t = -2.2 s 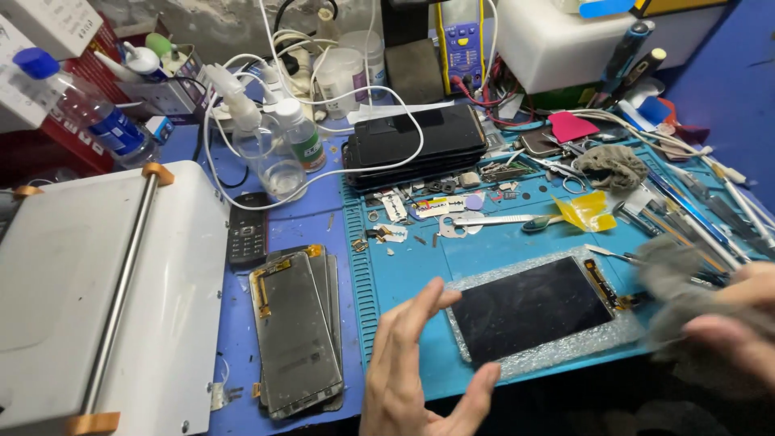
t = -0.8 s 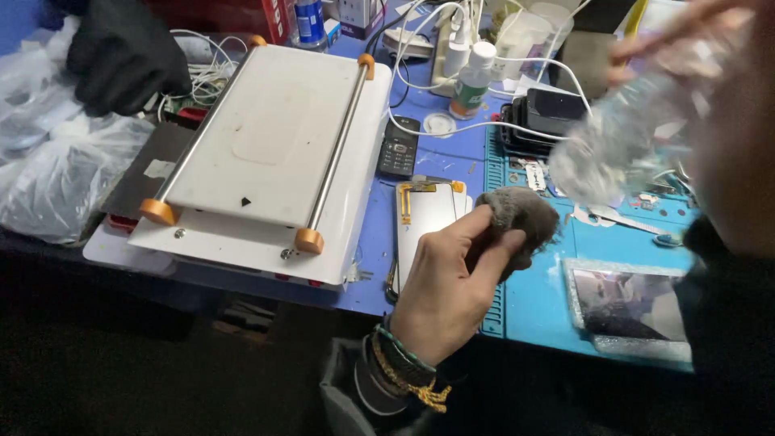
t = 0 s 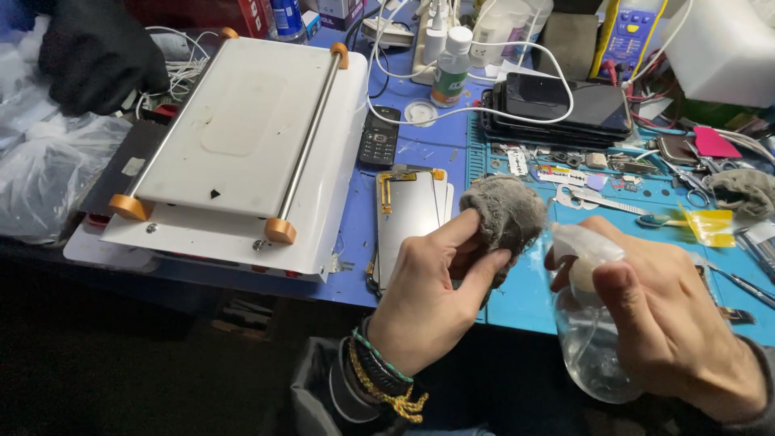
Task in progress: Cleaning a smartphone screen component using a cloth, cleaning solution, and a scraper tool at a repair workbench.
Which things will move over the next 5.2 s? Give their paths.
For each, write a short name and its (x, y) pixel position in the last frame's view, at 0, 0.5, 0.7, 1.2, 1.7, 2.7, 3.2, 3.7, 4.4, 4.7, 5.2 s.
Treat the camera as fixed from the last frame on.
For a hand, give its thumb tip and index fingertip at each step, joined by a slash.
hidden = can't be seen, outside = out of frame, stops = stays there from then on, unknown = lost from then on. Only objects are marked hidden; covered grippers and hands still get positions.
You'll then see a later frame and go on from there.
gray frayed cloth: (504, 216) (478, 219) (467, 234) (478, 233) (523, 275) (518, 295) (497, 289) (500, 276) (687, 382) (701, 371) (649, 310)
clear plastic spray bottle: (596, 325) (468, 54) (433, 67) (438, 78) (483, 101) hidden hidden (417, 85) hidden hidden hidden
left hand: (504, 261)/(508, 239) (513, 254)/(502, 224) (481, 226)/(481, 235) (458, 209)/(460, 253) (521, 237)/(505, 280) (528, 262)/(505, 304) (510, 254)/(478, 305) (494, 233)/(503, 277) (662, 355)/(659, 349) (679, 365)/(677, 328) (591, 296)/(572, 208)
right hand: (602, 258)/(555, 290) outside (441, 6)/outside (440, 40)/(441, 9) (548, 244)/(535, 201) unknown

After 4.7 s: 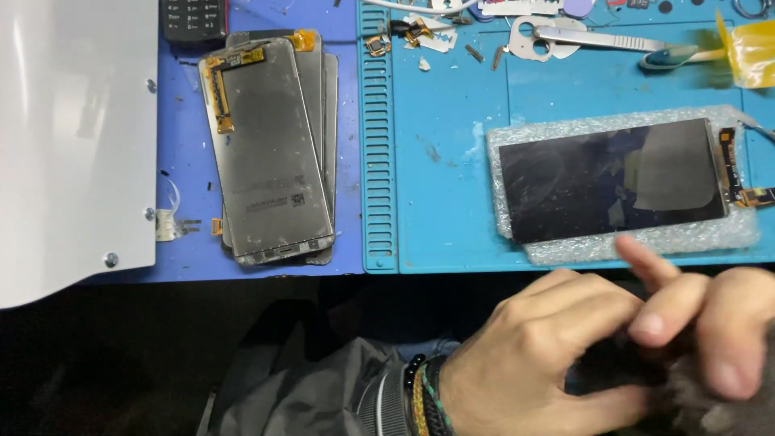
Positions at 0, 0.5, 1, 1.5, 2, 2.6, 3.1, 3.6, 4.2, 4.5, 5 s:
gray frayed cloth: (678, 388) (632, 210) (565, 192) (577, 186) (596, 180) (578, 181) (579, 181) (570, 192) (560, 196) (561, 199) (551, 158)
left hand: (640, 393)/(649, 333) (533, 238)/(495, 100) (529, 234)/(475, 97) (532, 221)/(490, 105) (539, 209)/(500, 97) (538, 205)/(496, 101) (538, 191)/(497, 91) (521, 183)/(473, 91) (495, 154)/(471, 95) (490, 171)/(468, 98) (511, 195)/(471, 111)
right hand: (769, 353)/(736, 374) (632, 230)/(627, 191) (565, 220)/(564, 178) (582, 216)/(580, 179) (584, 210)/(575, 183) (580, 213)/(572, 182) (567, 216)/(561, 188) (561, 211)/(548, 193) (548, 220)/(542, 201) (548, 219)/(551, 199) (533, 196)/(528, 174)

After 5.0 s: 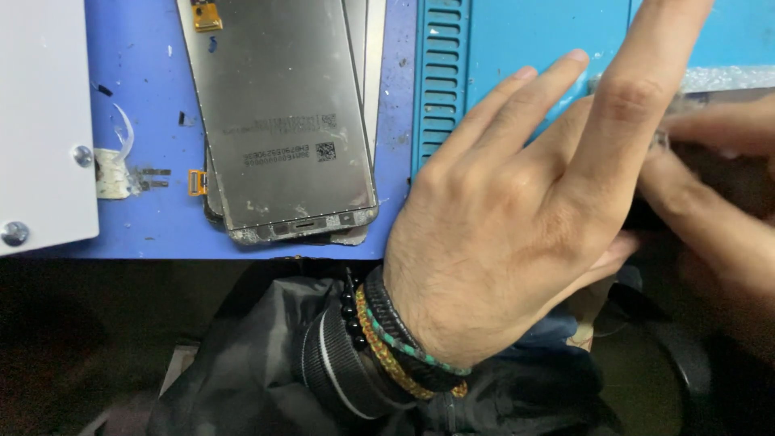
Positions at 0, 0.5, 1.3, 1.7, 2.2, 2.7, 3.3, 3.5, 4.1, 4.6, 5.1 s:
gray frayed cloth: (676, 133) (679, 159) (683, 178) (670, 181) (673, 168) (674, 159) (681, 178) (670, 161) (680, 190) (695, 174) (679, 166)
left hand: (616, 187)/(652, 48) (614, 175)/(652, 40) (612, 180)/(662, 53) (607, 203)/(659, 57) (623, 204)/(664, 58) (632, 225)/(664, 62) (630, 218)/(681, 51) (631, 220)/(674, 57) (628, 197)/(680, 59) (634, 212)/(677, 64) (628, 215)/(662, 62)
right hand: (632, 185)/(629, 152) (647, 210)/(634, 188) (666, 217)/(671, 187) (654, 232)/(662, 195) (660, 211)/(679, 173) (682, 209)/(689, 170) (704, 229)/(706, 172) (679, 196)/(694, 159) (682, 223)/(692, 183) (706, 199)/(707, 172) (672, 209)/(688, 170)

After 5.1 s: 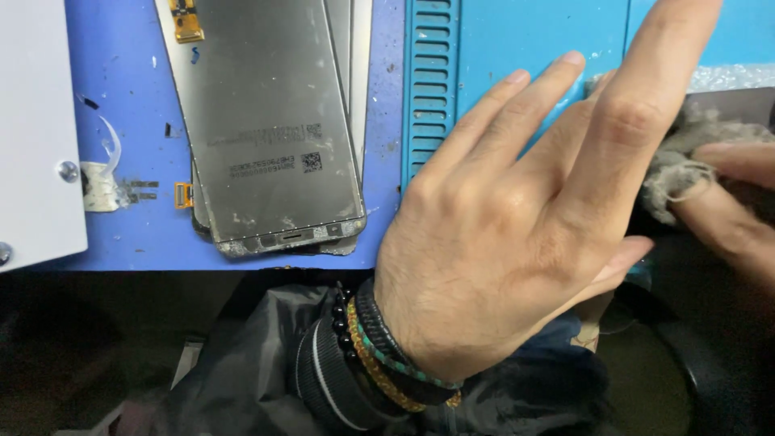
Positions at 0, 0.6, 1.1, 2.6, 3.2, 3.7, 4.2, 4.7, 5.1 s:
gray frayed cloth: (688, 163) (678, 185) (670, 180) (704, 171) (699, 174) (703, 161) (674, 212) (686, 215) (695, 162)
left hand: (633, 218)/(665, 64) (621, 196)/(673, 55) (610, 209)/(651, 54) (628, 195)/(665, 75) (612, 180)/(675, 72) (628, 218)/(666, 69) (640, 188)/(683, 70) (647, 245)/(679, 79) (649, 242)/(691, 66)
right hand: (680, 208)/(697, 167) (664, 226)/(690, 178) (669, 229)/(687, 183) (678, 185)/(670, 184) (708, 236)/(696, 184) (654, 215)/(662, 179) (651, 249)/(647, 216) (657, 229)/(648, 208) (659, 208)/(642, 184)

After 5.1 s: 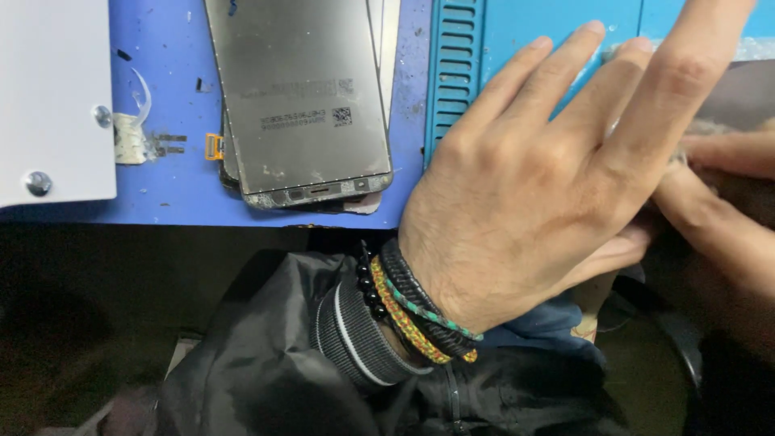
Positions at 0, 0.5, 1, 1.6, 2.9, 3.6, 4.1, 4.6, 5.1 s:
gray frayed cloth: (693, 143) (685, 174) (672, 190) (673, 189) (685, 187) (684, 153) (673, 151) (670, 149) (686, 167)
left hand: (650, 217)/(699, 27) (650, 220)/(710, 29) (646, 227)/(712, 19) (654, 219)/(711, 23) (640, 229)/(704, 28) (642, 217)/(687, 50) (640, 219)/(683, 49) (649, 214)/(685, 41) (647, 217)/(676, 44)
right hand: (660, 185)/(643, 165) (656, 212)/(643, 192) (658, 208)/(633, 194) (649, 221)/(640, 200) (676, 206)/(673, 194) (673, 185)/(650, 178) (659, 205)/(653, 178) (660, 188)/(663, 163) (668, 197)/(670, 173)

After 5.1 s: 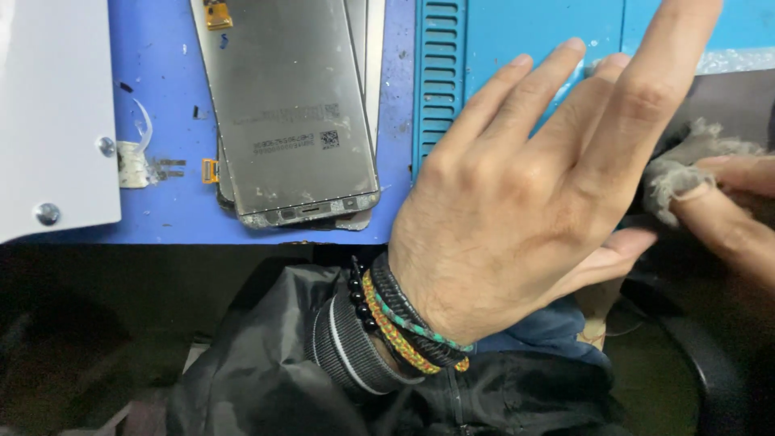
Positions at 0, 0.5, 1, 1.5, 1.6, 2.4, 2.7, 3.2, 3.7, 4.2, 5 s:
gray frayed cloth: (685, 167) (679, 160) (681, 158) (678, 166) (678, 147) (650, 160) (681, 138) (684, 157) (679, 182) (665, 193) (673, 195)
left hand: (642, 221)/(645, 58) (646, 214)/(650, 48) (639, 216)/(640, 52) (631, 214)/(646, 49) (629, 215)/(646, 49) (630, 223)/(637, 65) (634, 221)/(643, 62) (636, 224)/(645, 62) (638, 240)/(665, 46) (636, 239)/(677, 37) (647, 244)/(690, 40)
right hand: (667, 198)/(671, 173) (665, 184)/(659, 169) (670, 171)/(659, 164) (667, 194)/(664, 181) (665, 194)/(658, 175) (663, 190)/(657, 168) (667, 180)/(666, 163) (670, 202)/(676, 169) (658, 205)/(648, 192) (652, 220)/(656, 207) (657, 217)/(648, 207)

